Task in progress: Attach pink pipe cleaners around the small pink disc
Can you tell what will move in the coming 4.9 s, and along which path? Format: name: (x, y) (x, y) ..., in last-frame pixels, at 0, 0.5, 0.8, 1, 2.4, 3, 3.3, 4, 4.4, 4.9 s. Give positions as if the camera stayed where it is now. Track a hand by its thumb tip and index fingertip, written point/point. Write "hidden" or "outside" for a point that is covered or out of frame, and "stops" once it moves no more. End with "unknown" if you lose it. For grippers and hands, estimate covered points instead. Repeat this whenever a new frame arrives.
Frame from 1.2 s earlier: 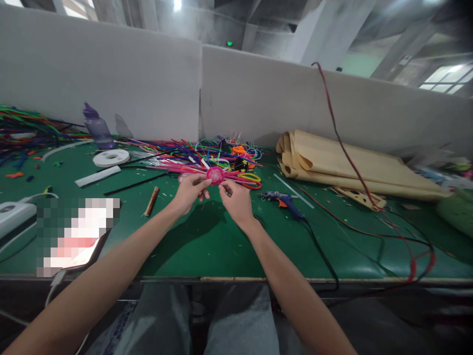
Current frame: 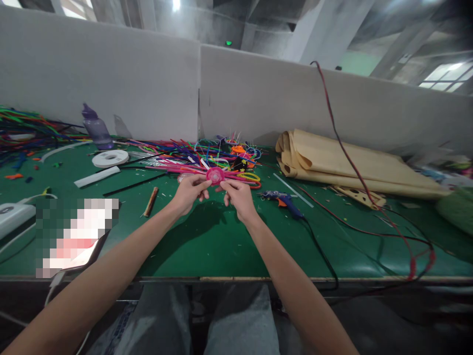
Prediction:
small pink disc with thin spokes: (214, 177) (186, 156) (187, 156) (177, 157) (200, 164) (202, 167) stops
pink pipe cleaner: hidden hidden hidden hidden (254, 185) (248, 191) (248, 193) stops
left hand: (215, 181)/(214, 182) (189, 163)/(185, 167) (190, 162)/(184, 165) (183, 161)/(178, 165) (197, 167)/(196, 171) (203, 173)/(199, 174) (204, 175)/(199, 176) stops

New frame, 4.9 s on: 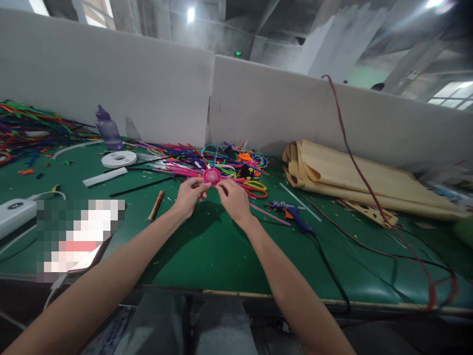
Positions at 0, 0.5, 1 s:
pink pipe cleaner: (253, 206) (256, 208) (237, 178)
right hand: (218, 186)/(215, 188) (220, 182)/(224, 194) (244, 178)/(240, 183)

